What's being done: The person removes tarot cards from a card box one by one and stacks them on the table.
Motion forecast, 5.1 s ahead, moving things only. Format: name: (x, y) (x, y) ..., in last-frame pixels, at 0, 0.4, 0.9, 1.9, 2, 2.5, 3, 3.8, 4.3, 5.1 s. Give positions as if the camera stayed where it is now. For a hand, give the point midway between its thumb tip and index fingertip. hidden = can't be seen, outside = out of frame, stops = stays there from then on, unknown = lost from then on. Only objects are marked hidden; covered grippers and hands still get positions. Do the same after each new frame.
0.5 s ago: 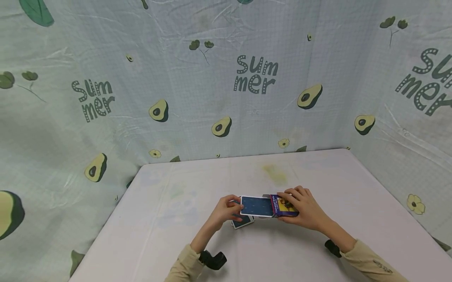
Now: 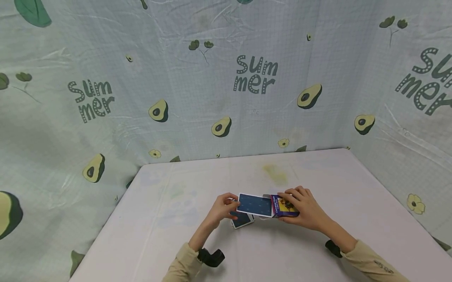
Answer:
blue-backed tarot card: (255, 205) (254, 204) (256, 204) (249, 202) (248, 202) (238, 202) (237, 209) stops
left hand: (237, 202) (236, 199) (239, 200) (231, 193) (230, 193) (223, 191) stops

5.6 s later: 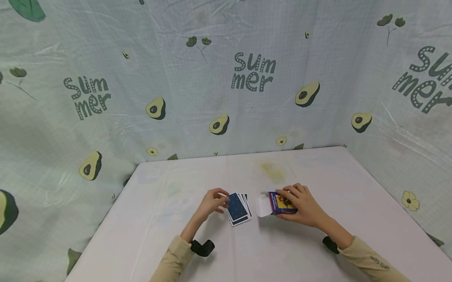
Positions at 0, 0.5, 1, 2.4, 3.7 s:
purple and yellow tarot card box: (283, 202) (284, 200) (286, 196) (281, 179) (274, 185)
left hand: (225, 196) (229, 202) (228, 209) (231, 221) (237, 226)
right hand: (274, 205) (274, 202) (276, 198) (273, 180) (267, 185)

